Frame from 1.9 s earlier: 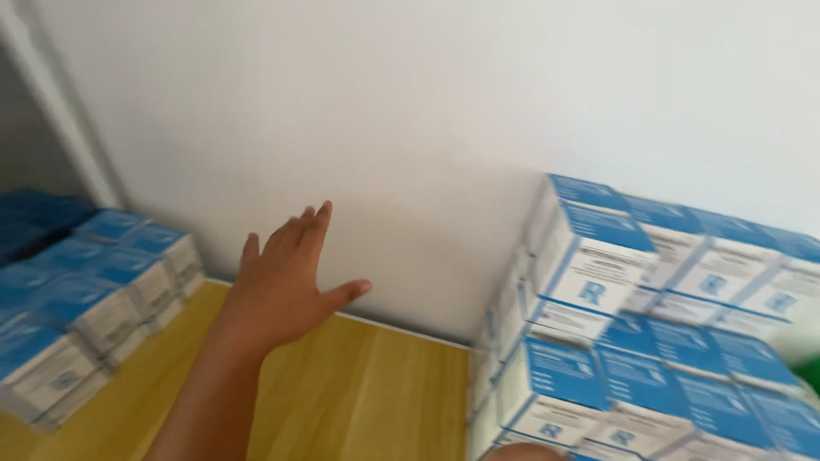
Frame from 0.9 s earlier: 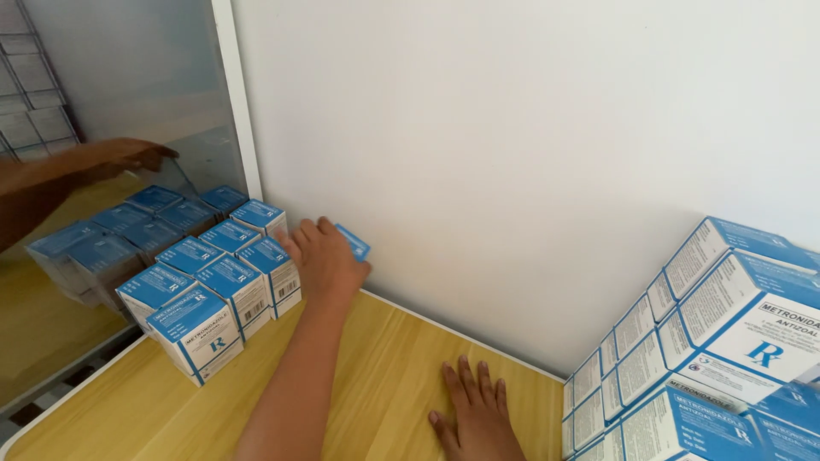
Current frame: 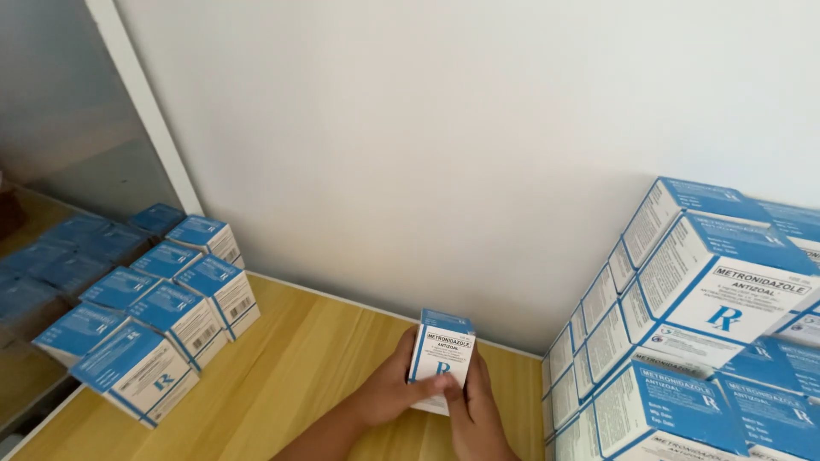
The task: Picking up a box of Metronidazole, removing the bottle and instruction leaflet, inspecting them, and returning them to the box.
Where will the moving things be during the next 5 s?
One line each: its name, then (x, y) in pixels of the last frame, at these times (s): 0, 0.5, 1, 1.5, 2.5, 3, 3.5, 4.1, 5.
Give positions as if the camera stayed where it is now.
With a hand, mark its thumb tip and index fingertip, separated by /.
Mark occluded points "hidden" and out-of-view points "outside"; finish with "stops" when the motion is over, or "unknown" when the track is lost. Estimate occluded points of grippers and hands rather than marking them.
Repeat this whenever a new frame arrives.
blue and white Metronidazole box: (442, 360) (434, 352) (435, 330) (437, 324) (445, 339) (440, 345) (441, 347) (439, 339) (441, 339)
left hand: (443, 379)/(431, 326) (436, 356)/(409, 301) (437, 398)/(407, 292) (443, 378)/(399, 289) (433, 353)/(411, 298) (439, 360)/(411, 306) (437, 359)/(414, 305) (413, 330)/(427, 309) (430, 348)/(410, 303)
right hand: (443, 379)/(461, 338) (432, 376)/(436, 330) (431, 375)/(463, 326) (436, 384)/(465, 321) (450, 370)/(472, 339) (459, 367)/(466, 341) (472, 359)/(467, 342) (432, 372)/(458, 326) (456, 367)/(467, 333)

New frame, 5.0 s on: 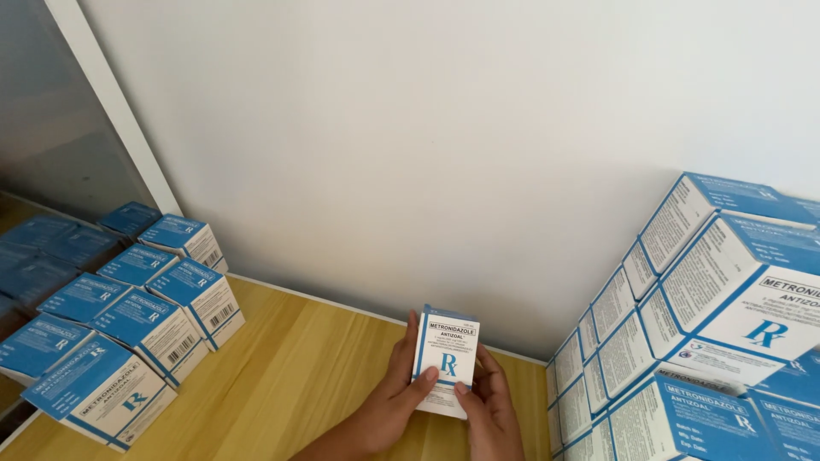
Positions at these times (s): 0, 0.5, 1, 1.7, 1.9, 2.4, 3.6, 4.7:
blue and white Metronidazole box: (446, 361) (428, 346) (447, 351) (452, 352) (453, 359) (444, 338) (439, 349) (441, 367)
left hand: (433, 368)/(410, 317) (409, 348)/(401, 314) (444, 398)/(411, 313) (433, 374)/(419, 318) (435, 374)/(437, 331) (424, 355)/(410, 308) (423, 356)/(407, 314) (441, 399)/(431, 328)
right hand: (460, 386)/(470, 347) (439, 413)/(460, 349) (442, 409)/(472, 342) (437, 401)/(465, 349) (432, 405)/(476, 343) (439, 397)/(470, 344) (443, 401)/(465, 347) (438, 418)/(450, 360)

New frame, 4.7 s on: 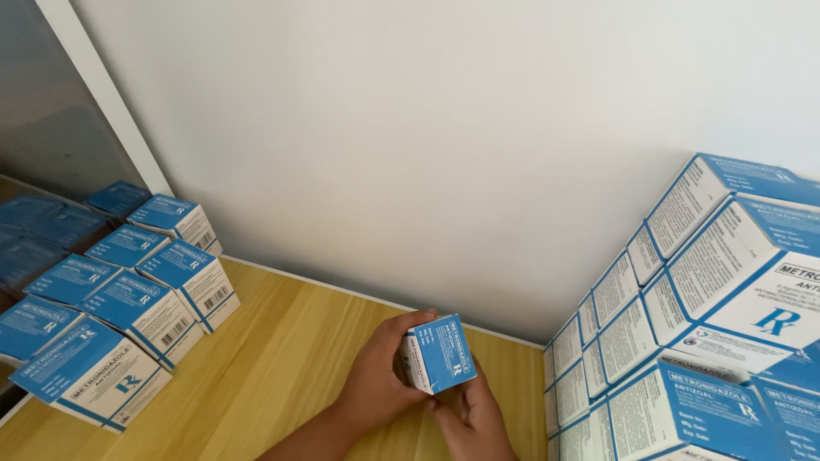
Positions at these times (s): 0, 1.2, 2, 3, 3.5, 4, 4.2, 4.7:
blue and white Metronidazole box: (438, 355) (423, 341) (424, 349) (423, 352) (428, 359) (431, 360) (432, 359) (420, 352)
left hand: (438, 387)/(428, 315) (430, 372)/(452, 344) (420, 365)/(441, 317) (432, 387)/(446, 334) (438, 384)/(437, 328) (443, 384)/(431, 329) (441, 387)/(431, 330) (436, 380)/(408, 325)
right hand: (435, 405)/(447, 347) (447, 385)/(477, 330) (448, 379)/(471, 331) (452, 378)/(469, 332) (467, 371)/(470, 331) (479, 368)/(475, 333) (483, 369)/(476, 334) (488, 370)/(497, 333)

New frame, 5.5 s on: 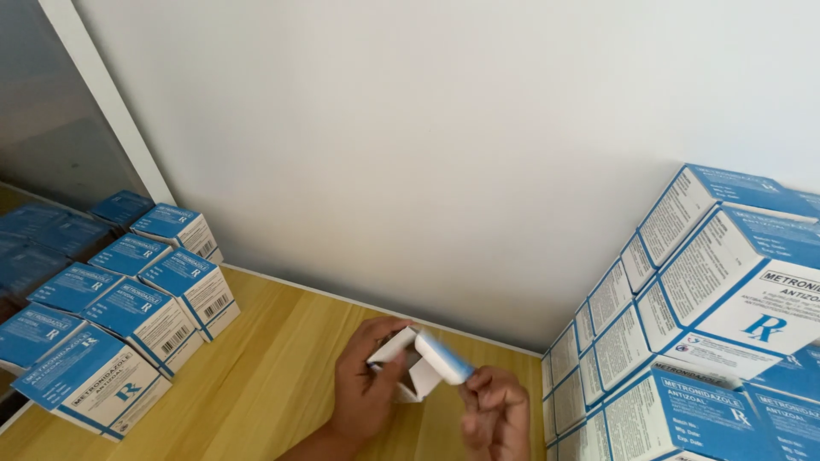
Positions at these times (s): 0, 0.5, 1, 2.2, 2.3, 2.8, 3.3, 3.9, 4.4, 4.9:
blue and white Metronidazole box: (410, 365) (422, 377) (407, 367) (418, 362) (419, 363) (406, 344) (380, 312) (389, 334) (399, 346) (370, 323)
clear plastic bottle: hidden (421, 377) (403, 365) (430, 376) (430, 377) (439, 359) (440, 388) (419, 406) (446, 404) (444, 413)
left hand: (407, 356)/(408, 325) (401, 359)/(418, 332) (372, 333)/(379, 292) (431, 389)/(428, 338) (433, 387)/(430, 339) (422, 381)/(418, 317) (397, 333)/(372, 288) (418, 359)/(415, 355) (429, 371)/(432, 366) (402, 338)/(353, 284)
right hand: (469, 401)/(486, 383) (423, 410)/(451, 348) (441, 407)/(439, 401) (427, 391)/(432, 359) (428, 390)/(429, 358) (460, 375)/(450, 351) (474, 383)/(456, 360) (405, 434)/(412, 378) (423, 420)/(418, 387) (415, 436)/(427, 441)

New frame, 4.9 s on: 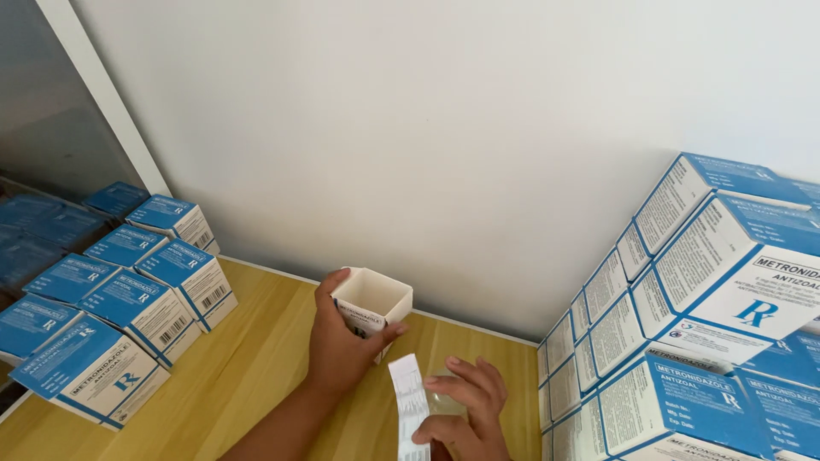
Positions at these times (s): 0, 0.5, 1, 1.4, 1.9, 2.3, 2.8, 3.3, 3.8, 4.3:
blue and white Metronidazole box: (372, 311) (395, 323) (398, 314) stops
clear plastic bottle: (445, 400) (449, 399) (468, 383) (476, 378) (464, 382) (453, 386) (480, 367) (470, 372) (441, 361) (434, 362)
folded paper instruction leaflet: (410, 410) (413, 404) (433, 390) (434, 359) (458, 391) (427, 376) (417, 357) (420, 388) (408, 429) (405, 433)
left hand: (404, 327)/(355, 275) (404, 328)/(355, 270) (425, 424)/(434, 370) (454, 437)/(472, 429) (452, 421)/(431, 401) (424, 352)/(417, 349) (407, 353)/(391, 343) (446, 407)/(440, 334) (423, 372)/(452, 380) (415, 351)/(444, 386)
right hand: (416, 422)/(428, 426) (436, 412)/(432, 403) (454, 390)/(447, 377) (449, 397)/(448, 375) (460, 394)/(480, 396) (424, 397)/(460, 341) (435, 389)/(480, 338) (449, 392)/(484, 336) (461, 386)/(466, 328) (443, 384)/(453, 333)

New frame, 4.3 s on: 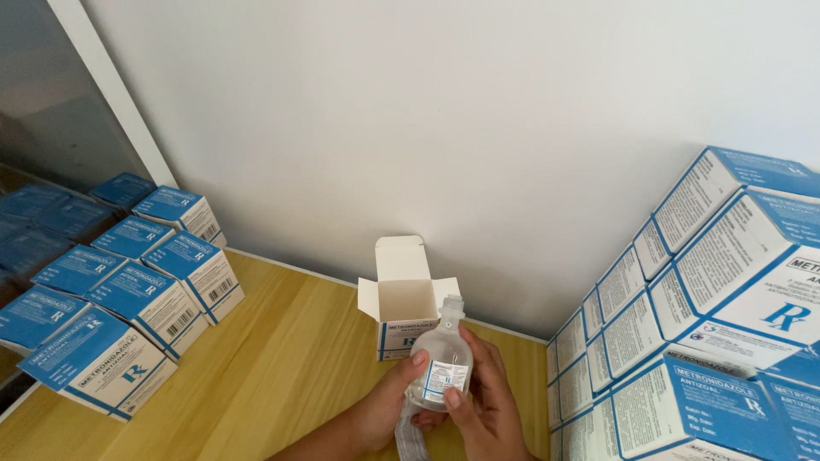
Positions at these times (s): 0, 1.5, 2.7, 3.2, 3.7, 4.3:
blue and white Metronidazole box: (407, 316) (407, 316) (407, 316) (407, 316) (407, 316) (437, 331)
clear plastic bottle: (439, 360) (423, 361) (452, 375) (460, 362) (472, 374) (486, 368)
folded paper instruction leaflet: (410, 433) (476, 366) (420, 386) (479, 388) (464, 399) (484, 330)
left hand: (420, 349)/(450, 385) (418, 373)/(429, 323) (462, 413)/(446, 330) (457, 391)/(463, 341) (446, 404)/(437, 350) (442, 379)/(441, 359)
right hand: (449, 384)/(459, 330) (481, 369)/(470, 356) (461, 393)/(476, 336) (457, 391)/(479, 338) (458, 404)/(490, 348) (477, 396)/(523, 346)

